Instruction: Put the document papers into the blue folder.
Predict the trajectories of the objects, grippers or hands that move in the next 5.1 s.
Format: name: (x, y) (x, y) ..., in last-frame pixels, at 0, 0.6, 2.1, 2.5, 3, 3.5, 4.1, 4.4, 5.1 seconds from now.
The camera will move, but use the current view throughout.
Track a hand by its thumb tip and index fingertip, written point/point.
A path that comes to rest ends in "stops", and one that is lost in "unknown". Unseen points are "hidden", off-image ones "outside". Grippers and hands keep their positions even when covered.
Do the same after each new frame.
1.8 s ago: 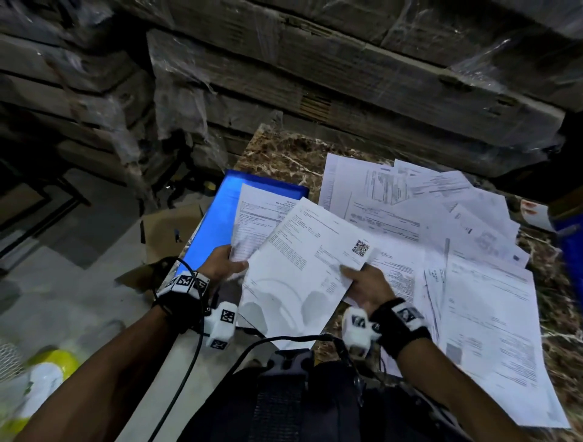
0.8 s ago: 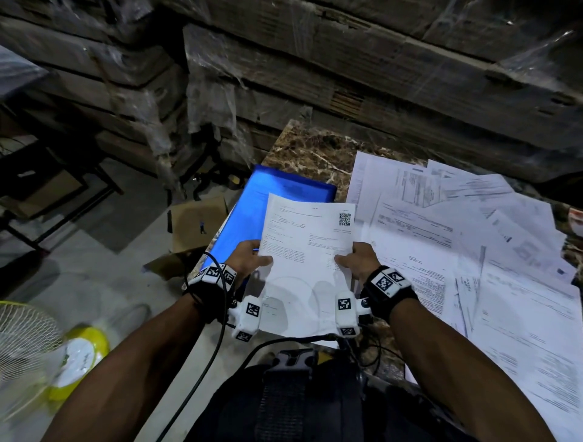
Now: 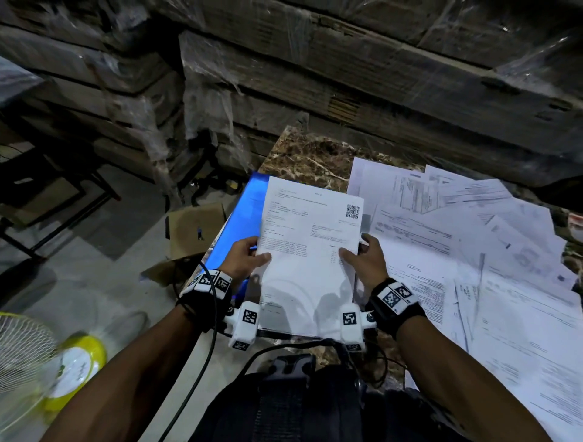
stack of printed papers: (308, 255) (343, 268) (340, 271) (372, 317) (372, 317) (372, 317) (343, 275) (334, 276) (330, 265)
white invoice sheet with gray code square: (412, 255) (412, 255) (440, 241) (380, 270) (376, 284) (361, 228) (338, 262) (329, 267) hidden
left hand: (267, 258)/(269, 246) (291, 261)/(295, 250) (287, 252)/(272, 232) (366, 239)/(383, 212) (338, 225)/(343, 227) (304, 212)/(307, 217) (288, 254)/(280, 249) (286, 255)/(263, 241) (279, 254)/(281, 249)
right hand: (339, 254)/(354, 240) (389, 274)/(389, 269) (475, 276)/(473, 275) (410, 274)/(412, 279) (394, 271)/(407, 277) (394, 255)/(398, 247) (374, 268)/(369, 265) (366, 269)/(366, 269) (356, 263)/(372, 248)

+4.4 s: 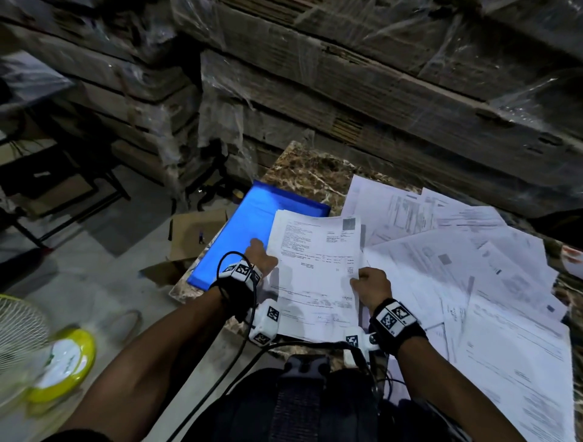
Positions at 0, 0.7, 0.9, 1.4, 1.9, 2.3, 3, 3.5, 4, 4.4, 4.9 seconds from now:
blue plastic folder: (248, 228) (248, 228) (248, 228) (248, 228) (248, 228) (248, 228) (248, 228) (248, 228) (248, 228) (248, 228) (268, 241)
stack of printed papers: (312, 275) (307, 264) (312, 262) (351, 272) outside outside (386, 402) (344, 330) (365, 295) (390, 295) (419, 302)
left hand: (277, 261)/(257, 247) (270, 260)/(273, 255) (273, 258)/(277, 254) (321, 259)/(314, 249) (322, 293)/(322, 283) (301, 312)/(298, 306) (312, 288)/(311, 283) (315, 296)/(318, 272) (305, 267)/(303, 259) (302, 278)/(292, 262) (301, 265)/(302, 254)
right hand: (354, 281)/(354, 282) (345, 274)/(361, 262) (351, 280)/(352, 269) (402, 297)/(400, 293) (424, 351)/(426, 337) (399, 371)/(398, 361) (402, 352)/(397, 339) (390, 362)/(389, 366) (402, 348)/(396, 335) (416, 335)/(413, 340) (418, 324)/(415, 323)

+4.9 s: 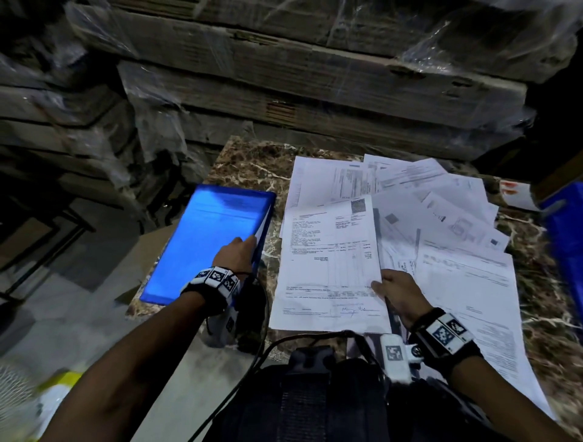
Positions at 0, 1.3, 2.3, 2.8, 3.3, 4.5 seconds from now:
stack of printed papers: (330, 266) (289, 260) (288, 256) (274, 257) (268, 259) hidden
left hand: (250, 256)/(250, 246) (221, 274)/(227, 254) (227, 301)/(229, 288) (235, 301)/(235, 292) (176, 268)/(162, 256) (171, 261)/(165, 254)
right hand: (369, 286)/(368, 286) (329, 279)/(324, 279) (310, 279)/(316, 278) (279, 278)/(277, 281) (284, 278)/(275, 278) (242, 274)/(234, 266)

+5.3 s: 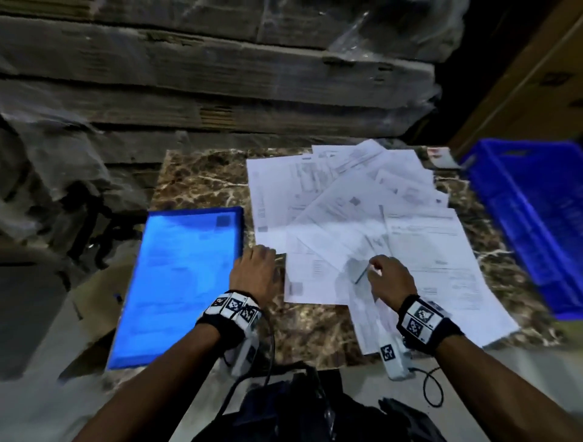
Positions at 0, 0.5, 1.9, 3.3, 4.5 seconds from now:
white form with round stamp: (344, 219) (344, 219) (296, 293) (310, 252) (270, 280)
left hand: (276, 272)/(272, 253) (324, 236)/(305, 219) (257, 261)/(246, 216) (236, 245)/(217, 247) (235, 292)/(233, 287)
right hand: (370, 271)/(370, 264) (389, 269)/(391, 248) (308, 242)/(301, 237) (342, 217)/(344, 219) (346, 261)/(342, 259)

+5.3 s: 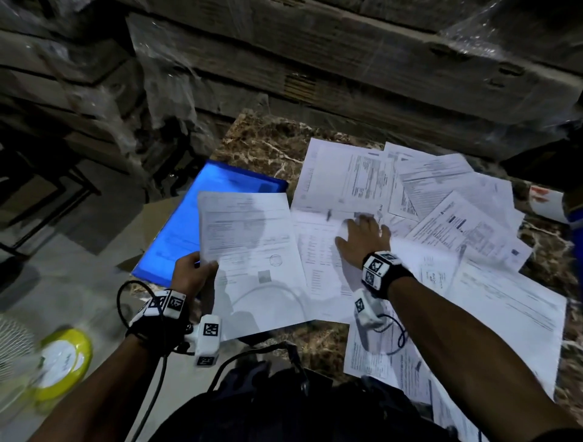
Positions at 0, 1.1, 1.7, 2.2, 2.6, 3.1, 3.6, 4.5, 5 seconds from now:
white form with round stamp: (253, 262) (245, 266) (245, 260) (240, 248) (228, 242) (228, 242) (228, 242) (200, 232) (201, 205)
printed sheet with number table: (326, 269) (294, 236) (276, 252) (276, 259) (362, 249) (370, 411) outside (79, 250) (62, 240)
left hand: (213, 265)/(211, 259) (203, 267)/(203, 262) (204, 263)/(201, 257) (201, 240)/(187, 215) (300, 263)/(297, 275) (351, 284)/(351, 271) (310, 292)/(306, 262) (195, 243)/(181, 236) (197, 243)/(197, 243)
right hand: (338, 238)/(348, 222) (328, 228)/(329, 189) (327, 215)/(329, 191) (394, 221)/(394, 231) (454, 290)/(458, 287) (393, 342)/(398, 332) (393, 311)/(393, 304) (289, 244)/(288, 244) (282, 252)/(281, 238)

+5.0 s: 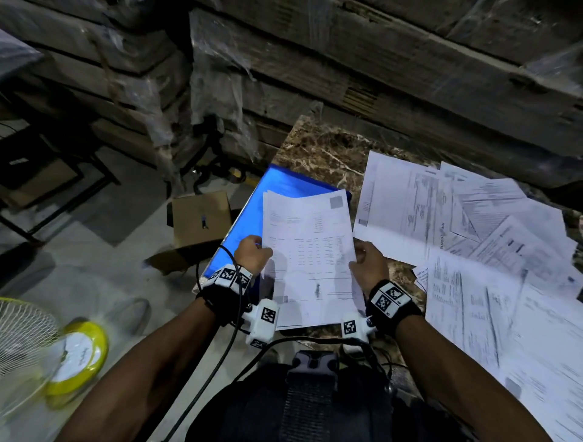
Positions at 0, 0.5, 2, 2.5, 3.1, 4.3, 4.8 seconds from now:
printed sheet with number table: (312, 260) (351, 260) (447, 301) (425, 296) (444, 269) (405, 219) (386, 282)
white signed invoice sheet: (545, 355) (545, 355) (538, 355) (544, 339) (423, 354) (439, 287) (443, 312)
left hand: (274, 249)/(268, 248) (311, 250)/(319, 234) (413, 289)/(415, 278) (394, 278)/(397, 271) (405, 280)/(413, 282) (386, 264)/(381, 255) (383, 275)/(378, 267)
right hand: (354, 264)/(351, 249) (399, 288)/(399, 283) outside outside (477, 316)/(465, 315) (509, 315)/(500, 320) (509, 322)/(503, 322)

